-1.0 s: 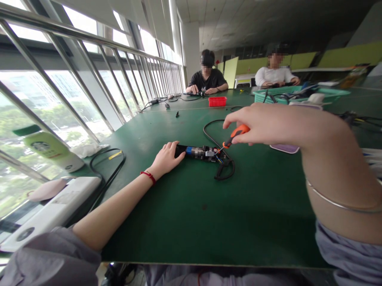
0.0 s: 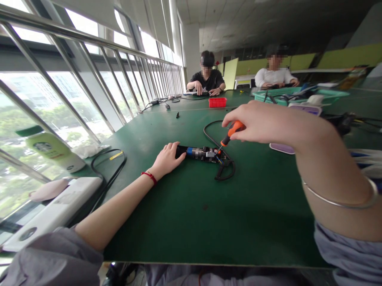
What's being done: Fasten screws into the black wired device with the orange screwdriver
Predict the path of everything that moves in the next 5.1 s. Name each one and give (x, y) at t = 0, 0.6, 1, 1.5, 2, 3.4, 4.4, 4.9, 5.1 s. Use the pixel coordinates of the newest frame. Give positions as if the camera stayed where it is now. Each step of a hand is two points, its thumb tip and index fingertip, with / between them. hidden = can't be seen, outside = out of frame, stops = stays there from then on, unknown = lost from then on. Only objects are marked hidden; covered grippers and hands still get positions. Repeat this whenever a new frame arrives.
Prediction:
orange and black screwdriver: (229, 134) (231, 142) (231, 142) (231, 141) (231, 142) (230, 136) (227, 140) (238, 140) (242, 141)
black wired device: (200, 153) (201, 154) (201, 153) (200, 153) (200, 153) (200, 153) (200, 153) (177, 153) (155, 147)
left hand: (185, 153)/(180, 144) (186, 153)/(181, 144) (185, 153)/(181, 144) (185, 153)/(181, 144) (185, 153)/(180, 144) (185, 153)/(180, 143) (195, 157)/(198, 145) (178, 160)/(173, 158) (156, 153)/(148, 150)
right hand: (228, 138)/(226, 132) (225, 134)/(231, 136) (226, 135)/(235, 142) (226, 133)/(235, 141) (228, 136)/(229, 136) (228, 137)/(225, 131) (218, 143)/(223, 141) unknown

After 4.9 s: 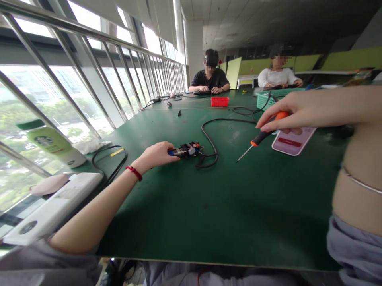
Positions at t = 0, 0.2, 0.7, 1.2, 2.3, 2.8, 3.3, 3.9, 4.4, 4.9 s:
orange and black screwdriver: (242, 140) (246, 140) (255, 141) (253, 141) (252, 141) (253, 135) (250, 129) (241, 121) (226, 138) (216, 138)
black wired device: (179, 151) (156, 144) (136, 140) (171, 135) (204, 156) stops
left hand: (180, 158)/(174, 156) (157, 150)/(150, 148) (137, 146)/(134, 138) (169, 140)/(168, 133) (158, 145)/(168, 140) (157, 145)/(162, 147) (156, 148)/(161, 150) (163, 151)/(164, 152) (188, 153)/(190, 155) (167, 144)/(171, 144)

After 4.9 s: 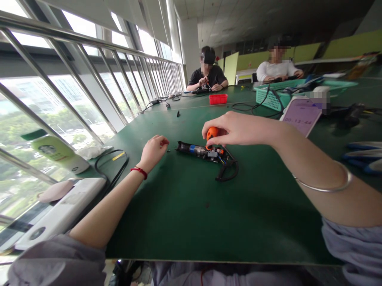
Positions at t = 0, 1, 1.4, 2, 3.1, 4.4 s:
orange and black screwdriver: (211, 138) (206, 139) (216, 130) (227, 160) (227, 164) (238, 149)
left hand: (166, 145)/(169, 145) (169, 153)/(170, 155) (193, 152)/(194, 152) (201, 152)/(201, 152) (199, 152)/(202, 152) (206, 156)/(208, 155)
right hand: (208, 147)/(208, 143) (204, 146)/(204, 144) (211, 126)/(216, 127) (228, 171)/(226, 160) (227, 176)/(227, 166) (241, 152)/(244, 147)

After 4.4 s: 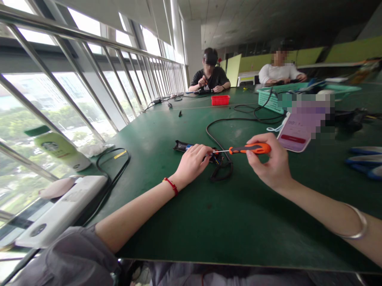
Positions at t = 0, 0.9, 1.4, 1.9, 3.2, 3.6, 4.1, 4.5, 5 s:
orange and black screwdriver: (244, 149) (246, 149) (247, 155) (244, 151) (252, 148) (250, 153) (249, 149) (250, 152) (248, 150)
black wired device: (199, 152) (199, 151) (202, 152) (202, 154) (206, 157) stops
left hand: (209, 157)/(211, 155) (212, 157)/(213, 156) (200, 154)/(205, 153) (203, 160)/(200, 152) (207, 163)/(204, 154) stops
right hand: (246, 153)/(250, 148) (249, 152)/(253, 146) (249, 155)/(252, 151) (246, 155)/(250, 149) (252, 144)/(257, 141) (246, 150)/(250, 145) (246, 153)/(252, 137) (245, 153)/(248, 141) (246, 157)/(250, 135)

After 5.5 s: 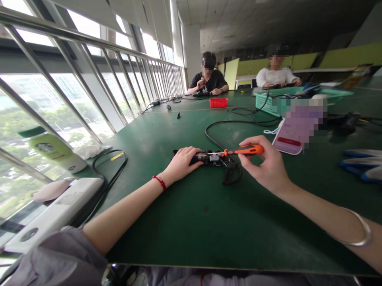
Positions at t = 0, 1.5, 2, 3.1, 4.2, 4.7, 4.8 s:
orange and black screwdriver: (238, 152) (248, 152) (245, 151) (248, 159) (247, 150) (248, 155) (248, 156)
right hand: (241, 157)/(243, 147) (246, 151)/(250, 148) (244, 156)/(250, 141) (240, 156)/(249, 139) (243, 156)/(255, 131) (240, 154)/(253, 133) (240, 153)/(246, 144)

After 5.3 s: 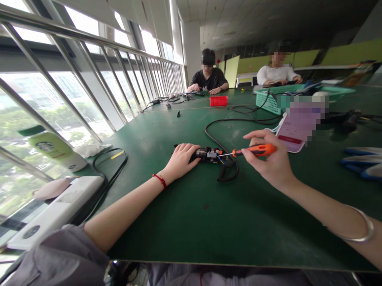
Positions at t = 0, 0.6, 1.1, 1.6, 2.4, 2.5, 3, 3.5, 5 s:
orange and black screwdriver: (247, 152) (244, 146) (247, 156) (247, 154) (246, 151) (243, 147) (248, 156) (248, 155) (246, 160)
right hand: (242, 151)/(244, 143) (241, 154)/(250, 136) (238, 153)/(246, 134) (239, 153)/(242, 143) (241, 152)/(247, 136) (240, 155)/(254, 129) (239, 153)/(247, 137) (238, 153)/(243, 147) (239, 158)/(248, 139)

